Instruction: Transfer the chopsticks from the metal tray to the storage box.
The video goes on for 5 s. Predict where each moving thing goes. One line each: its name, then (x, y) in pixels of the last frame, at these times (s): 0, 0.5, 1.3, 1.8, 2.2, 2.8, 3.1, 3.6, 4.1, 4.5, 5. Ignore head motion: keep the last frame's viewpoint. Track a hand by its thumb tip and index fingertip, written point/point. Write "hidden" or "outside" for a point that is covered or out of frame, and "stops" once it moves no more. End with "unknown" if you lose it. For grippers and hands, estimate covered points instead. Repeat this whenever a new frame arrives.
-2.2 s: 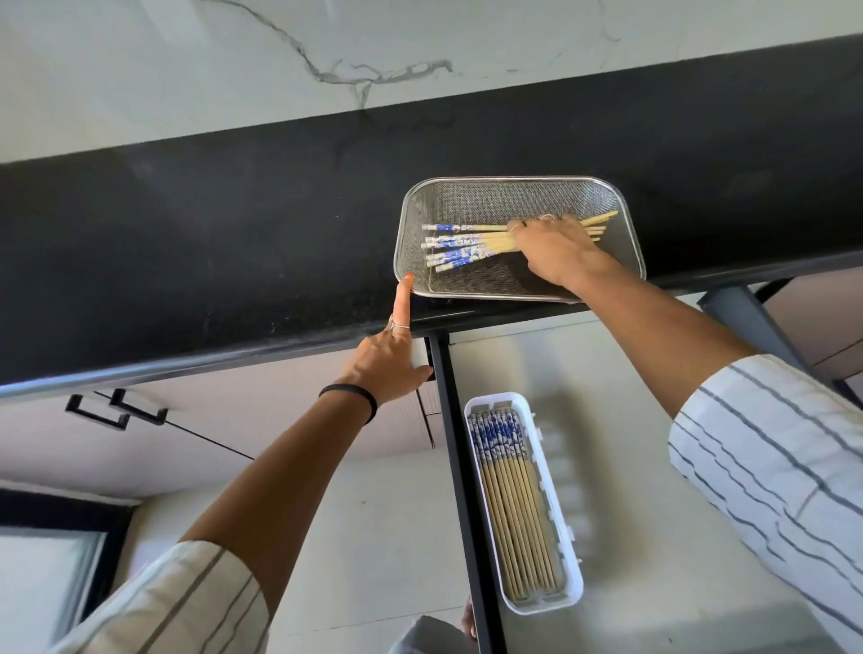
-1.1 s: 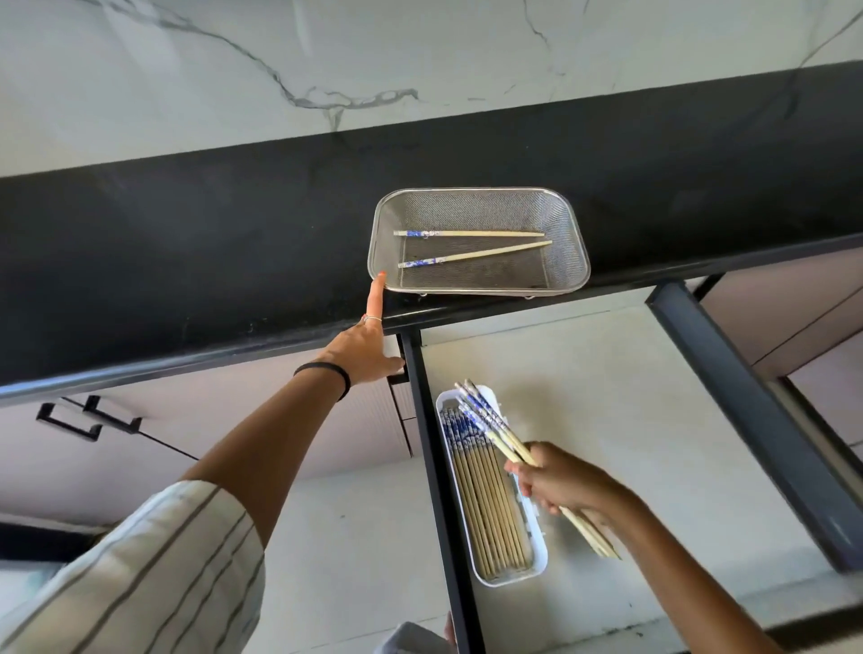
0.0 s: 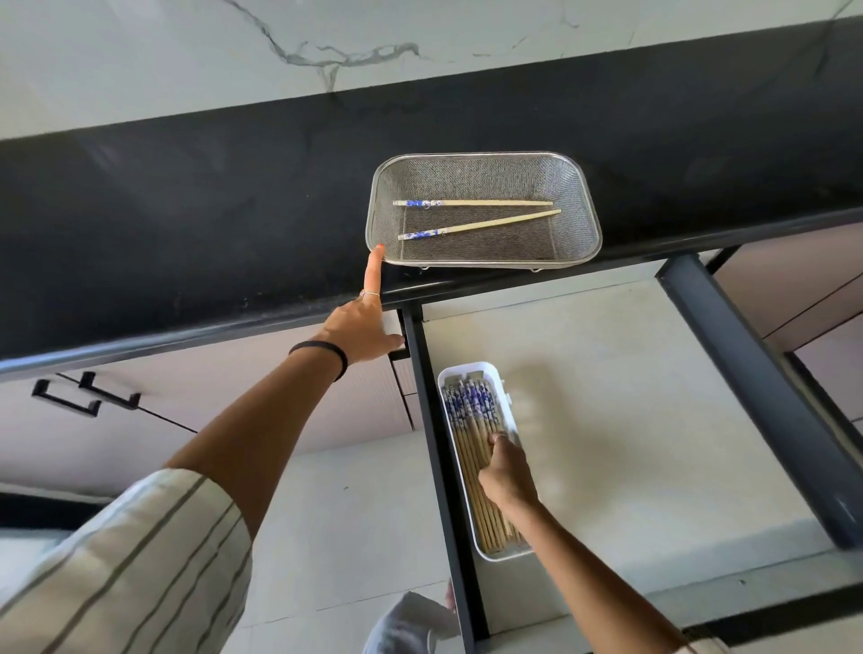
metal mesh tray: (481, 212) (481, 212) (481, 212) (481, 212) (481, 212) (481, 212) (481, 212) (481, 212) (482, 213) (490, 209) (464, 186)
left hand: (396, 341)/(375, 244) (394, 340)/(376, 244) (394, 338)/(380, 244) (392, 335)/(371, 248) (382, 325)/(376, 249) (376, 327)/(375, 247) (382, 333)/(376, 248) (385, 339)/(378, 248) (419, 273)/(389, 257) (426, 260)/(390, 252) (422, 240)/(382, 238)
right hand: (501, 473)/(489, 449) (502, 481)/(486, 440) (479, 475)/(481, 441) (491, 476)/(488, 431) (493, 481)/(481, 435) (487, 486)/(490, 434) (494, 492)/(495, 442) (493, 493)/(489, 456) (500, 505)/(493, 460) (496, 505)/(478, 458) (495, 503)/(470, 485)

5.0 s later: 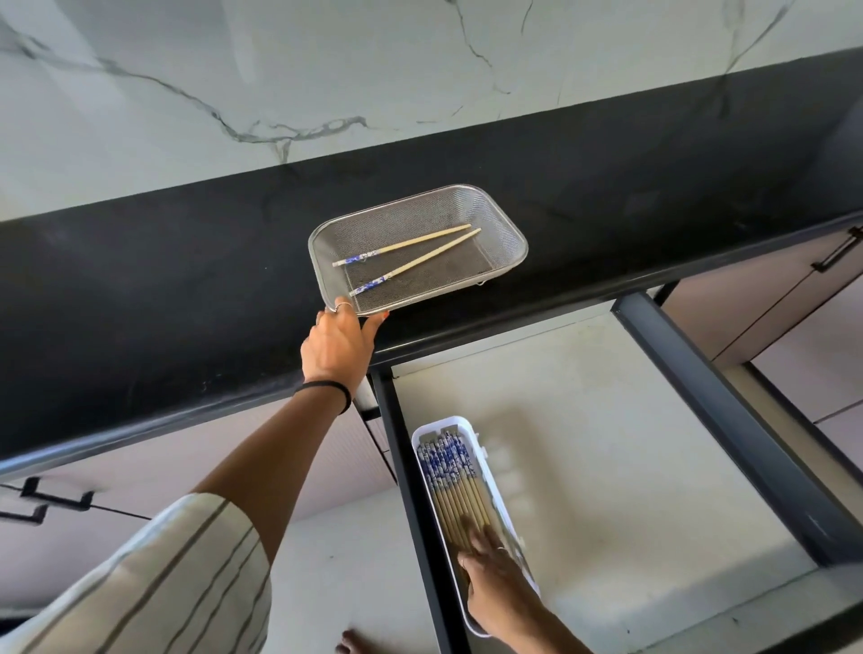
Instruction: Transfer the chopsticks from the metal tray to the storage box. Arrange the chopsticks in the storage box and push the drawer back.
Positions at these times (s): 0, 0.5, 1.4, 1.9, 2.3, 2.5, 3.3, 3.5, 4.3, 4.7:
pair of wooden chopsticks with blue-patterned ends: (409, 253) (409, 253) (409, 253) (406, 254) (415, 246) (416, 220) (485, 517) hidden hidden hidden
left hand: (380, 308)/(341, 308) (374, 330)/(341, 296) (347, 359)/(327, 296) (344, 361)/(320, 297) (344, 358)/(319, 295) (344, 361)/(319, 295) (473, 605)/(425, 491) (472, 612)/(426, 495) (472, 613)/(432, 501) (472, 614)/(431, 502)
right hand: (482, 568)/(454, 550) (477, 565)/(453, 520) (425, 277)/(416, 256) (425, 274)/(404, 229) (432, 247)/(422, 250) (435, 223)/(421, 226) (502, 558)/(492, 499) (488, 537)/(484, 482) (471, 539)/(474, 501) (456, 538)/(457, 486)

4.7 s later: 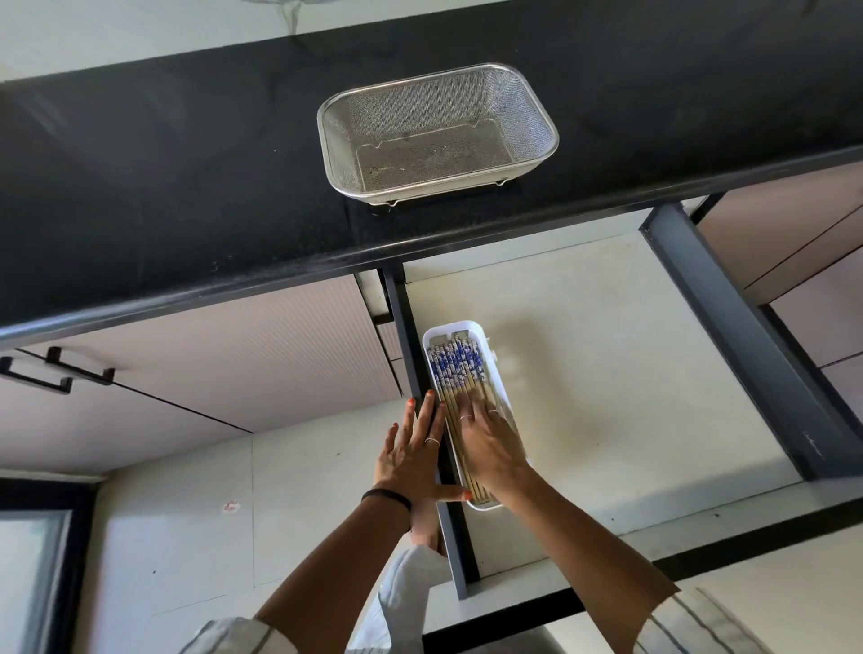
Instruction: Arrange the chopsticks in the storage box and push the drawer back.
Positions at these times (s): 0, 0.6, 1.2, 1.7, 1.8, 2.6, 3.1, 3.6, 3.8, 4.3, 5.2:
right hand: (460, 430)/(465, 385) (461, 430)/(471, 390) (466, 440)/(481, 403) (462, 437)/(481, 398) (465, 435)/(481, 399) (453, 462)/(457, 422) (473, 439)/(470, 409) (466, 450)/(465, 425) (474, 443)/(478, 416) (465, 463)/(472, 435) (463, 490)/(467, 442)

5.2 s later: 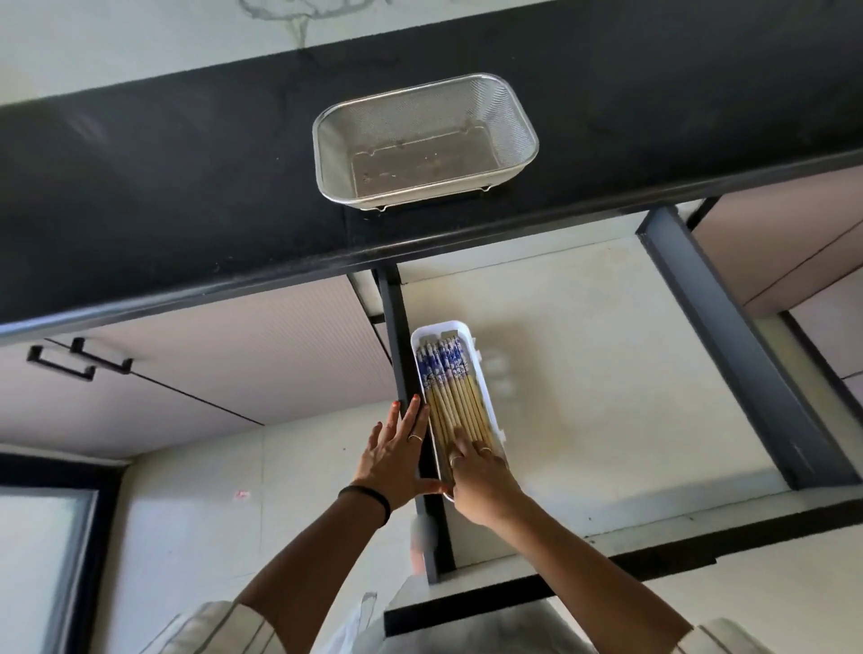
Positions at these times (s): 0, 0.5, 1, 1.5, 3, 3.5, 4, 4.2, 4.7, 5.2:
kitchen drawer with dark sides: (577, 396) (577, 396) (577, 396) (577, 396) (577, 396) (591, 383) (585, 366) (576, 343) (553, 294) (545, 273)
left hand: (450, 485)/(424, 397) (456, 496)/(423, 413) (452, 495)/(425, 418) (455, 491)/(426, 418) (561, 577)/(551, 519) outside/(543, 582) (552, 591)/(551, 525) (535, 538)/(536, 479) (489, 399)/(492, 346) (474, 342)/(455, 289)
right hand: (442, 483)/(450, 438) (458, 473)/(458, 422) (454, 471)/(469, 424) (455, 459)/(469, 420) (606, 557)/(581, 524) (628, 627)/(612, 542) (591, 565)/(597, 500) (575, 518)/(579, 455) (534, 407)/(533, 342) (518, 337)/(521, 278)

